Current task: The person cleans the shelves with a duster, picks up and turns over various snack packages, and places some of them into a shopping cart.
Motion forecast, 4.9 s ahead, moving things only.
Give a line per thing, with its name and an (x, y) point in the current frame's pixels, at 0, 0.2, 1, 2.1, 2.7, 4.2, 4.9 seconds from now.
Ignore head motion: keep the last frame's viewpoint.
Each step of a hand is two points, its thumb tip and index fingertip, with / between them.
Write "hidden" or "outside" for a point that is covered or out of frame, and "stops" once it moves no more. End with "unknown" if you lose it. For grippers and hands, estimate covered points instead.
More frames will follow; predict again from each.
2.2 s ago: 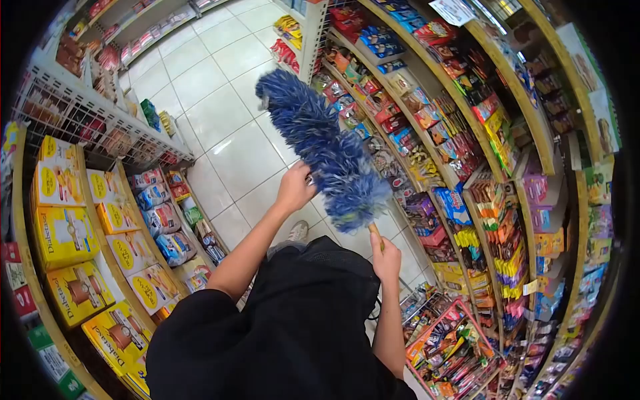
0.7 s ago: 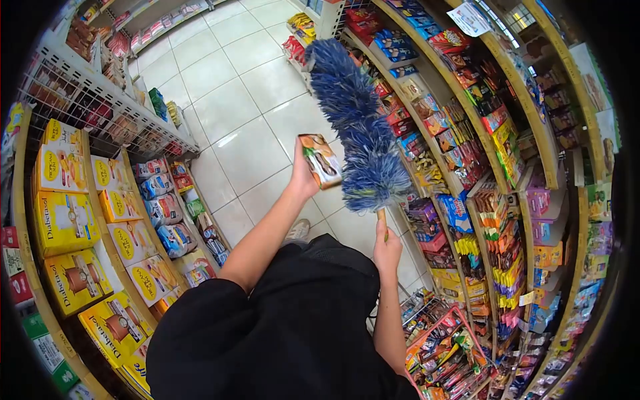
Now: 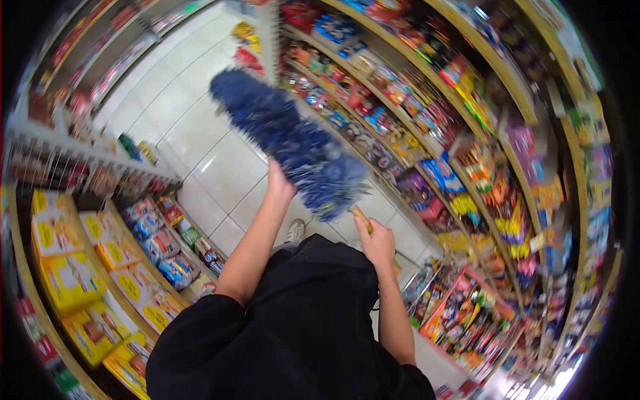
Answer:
blue fluffy duster: (293, 148) (332, 159) (466, 293) (480, 288) stops
white, green and orange cookie packet: (312, 177) (320, 182) (414, 223) (500, 251) (488, 188) (492, 180) (493, 175)
left hand: (270, 147)/(290, 141) (314, 156)/(334, 163) (426, 217)/(422, 217) (508, 244)/(504, 244) (491, 185)/(488, 189) (487, 178)/(485, 181) (520, 287)/(514, 290)
right hand: (359, 219)/(366, 231) (380, 234)/(383, 245) (448, 335)/(442, 340) (500, 282)/(499, 281) (498, 200)/(492, 200) (499, 190)/(494, 190) (526, 298)/(526, 297)

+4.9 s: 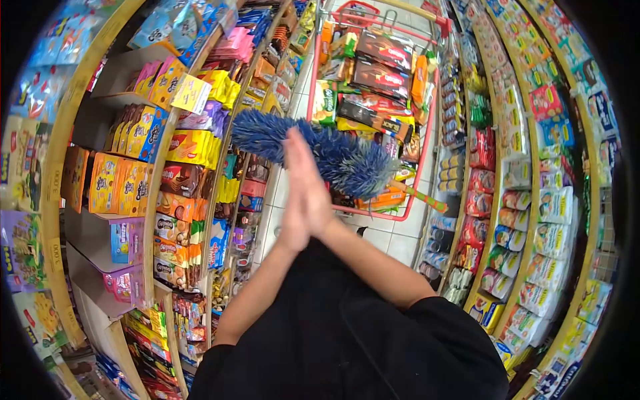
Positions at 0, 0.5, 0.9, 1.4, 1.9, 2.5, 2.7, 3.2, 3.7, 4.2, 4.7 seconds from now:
blue fluffy duster: (322, 156) (322, 156) (322, 156) (322, 156) (321, 142) (322, 143) (320, 155) (290, 336) (258, 350) (282, 315) (275, 351)
long black and orange wafer packet: (375, 118) (375, 118) (369, 117) (351, 186) (288, 280) (276, 304) (277, 336) (321, 373) (303, 392) (310, 378) (324, 382)
left hand: (287, 185)/(293, 159) (351, 156)/(348, 142) (320, 236)/(330, 225) (349, 223)/(327, 200) (274, 281)/(266, 269) (272, 314)/(269, 305) (272, 346)/(267, 336) (301, 383)/(292, 379) (320, 399)/outside (316, 384)/(314, 380) (316, 388)/(314, 383)
right hand: (302, 171)/(297, 133) (369, 191)/(360, 154) (392, 134)/(399, 115) (375, 210)/(379, 187) (408, 191)/(414, 174) (404, 200)/(409, 192) (417, 228)/(417, 222) (349, 338)/(346, 333) (326, 361)/(328, 353) (339, 340)/(346, 326) (334, 358)/(338, 344)

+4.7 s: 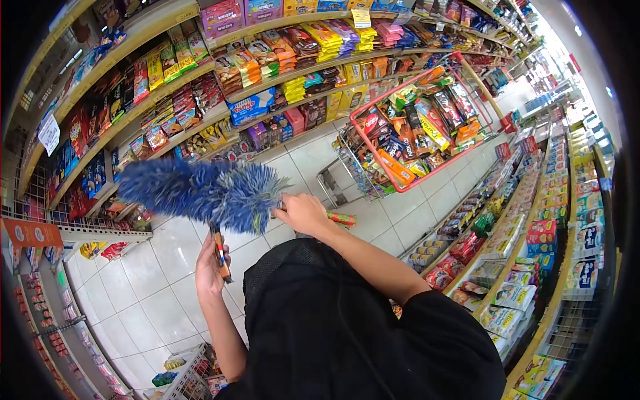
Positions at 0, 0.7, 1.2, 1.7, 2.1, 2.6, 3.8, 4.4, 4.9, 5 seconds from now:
blue fluffy duster: (208, 194) (207, 190) (202, 198) (192, 239) (192, 195) (184, 232) (367, 129) (371, 130) (369, 108) (369, 108)
long black and orange wafer packet: (220, 252) (211, 250) (212, 252) (219, 248) (224, 245) hidden (222, 180) (246, 127) (240, 108) (228, 100)
left hand: (211, 243)/(215, 235) (194, 248)/(213, 241) (200, 242)/(209, 235) (174, 243)/(180, 228) (200, 226)/(211, 214) (175, 236)/(180, 222) (207, 171)/(214, 173) (235, 116)/(240, 120) (224, 102)/(231, 106) (213, 97)/(217, 100)
right hand: (273, 212)/(288, 208) (256, 208)/(270, 203) (245, 209)/(259, 203) (243, 243)/(256, 233) (245, 213)/(261, 210) (243, 239)/(256, 232) (400, 174)/(408, 179) (413, 169)/(423, 164) (346, 94)/(344, 95) (300, 102)/(296, 98)

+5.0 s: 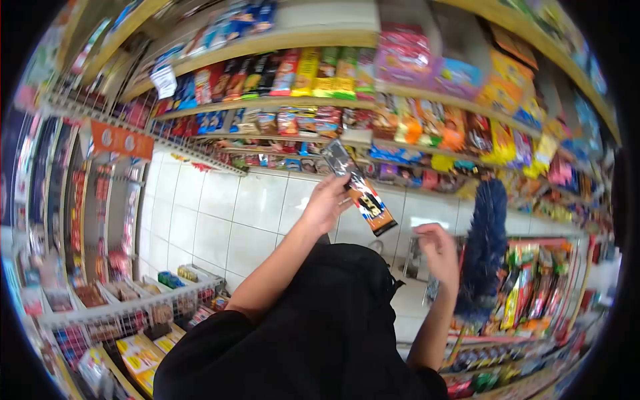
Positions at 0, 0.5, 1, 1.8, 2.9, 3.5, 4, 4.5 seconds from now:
blue fluffy duster: (484, 255) (484, 255) (484, 255) (484, 255) (479, 270) (363, 343) (357, 335) (519, 339)
long black and orange wafer packet: (359, 187) (273, 117) (270, 78) hidden hidden hidden hidden hidden
long black and orange wafer packet: hidden hidden hidden hidden (523, 317) (503, 318) (513, 298) (423, 236)
left hand: (345, 175)/(349, 176) (257, 114)/(263, 108) (263, 69)/(260, 66) (259, 69)/(260, 65) (482, 294)/(487, 289) (501, 304)/(507, 312) (503, 293)/(508, 287) (413, 228)/(421, 222)
right hand: (421, 240)/(421, 232) (275, 148)/(278, 143) (256, 92)/(268, 82) (247, 93)/(252, 88) (463, 344)/(467, 348) (338, 336)/(328, 334) (335, 331)/(322, 327) (454, 358)/(449, 358)

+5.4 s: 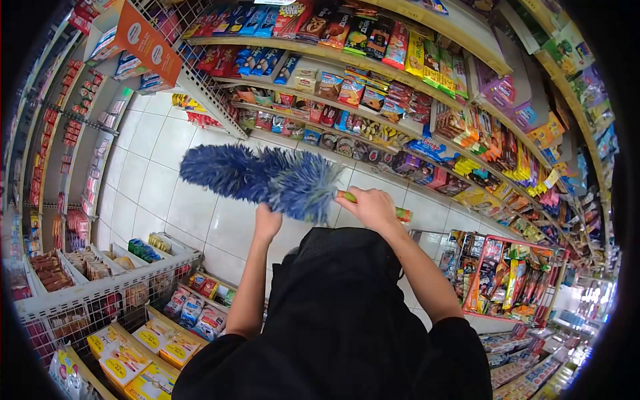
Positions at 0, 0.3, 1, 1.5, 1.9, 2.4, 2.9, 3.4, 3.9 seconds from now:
blue fluffy duster: (265, 181) (259, 181) (302, 145) (308, 149) (261, 150) (233, 173) (247, 156) (271, 176) (279, 155)
long black and orange wafer packet: (338, 224) (276, 223) (265, 206) (274, 200) (266, 206) (267, 212) (268, 218) (288, 227) (261, 201)
left hand: (280, 206)/(278, 199) (276, 206)/(274, 201) (266, 207)/(267, 198) (276, 197)/(281, 188) (263, 187)/(270, 189) (229, 184)/(239, 172) (252, 191)/(274, 184) (288, 202)/(288, 198) (253, 185)/(267, 186)
right hand: (340, 199)/(354, 197) (331, 194)/(345, 193) (352, 186)/(363, 195) (352, 192)/(365, 202) (320, 185)/(337, 193) (285, 202)/(303, 209) (298, 194)/(314, 199) (319, 197)/(334, 202) (334, 199)/(345, 205)

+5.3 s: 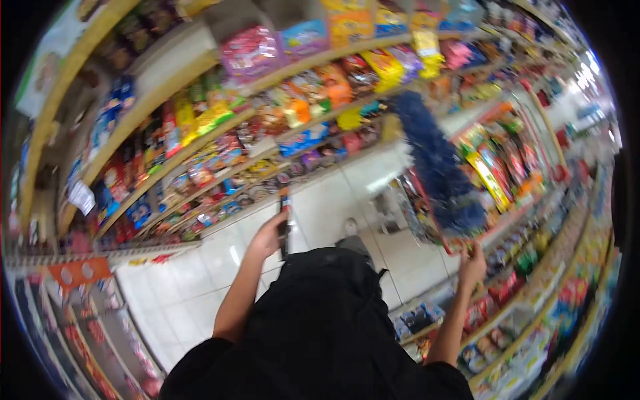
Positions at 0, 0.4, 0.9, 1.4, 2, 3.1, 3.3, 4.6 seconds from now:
blue fluffy duster: (440, 172) (445, 165) (429, 140) (429, 140) (429, 140) (446, 172) (440, 173) (416, 297)
long black and orange wafer packet: (284, 222) (299, 188) (201, 157) (150, 152) (154, 150) hidden hidden hidden
left hand: (286, 213)/(291, 214) (297, 181)/(300, 178) (194, 161)/(197, 150) (141, 138)/(144, 134) (152, 133)/(148, 135) (330, 183)/(328, 168) (394, 174)/(387, 158) (470, 196)/(480, 194)
right hand: (465, 244)/(470, 244) (465, 232)/(473, 236) (391, 133)/(393, 135) (157, 170)/(147, 150) (151, 164)/(148, 149) (474, 236)/(485, 228) (468, 236)/(475, 232) (401, 311)/(393, 312)

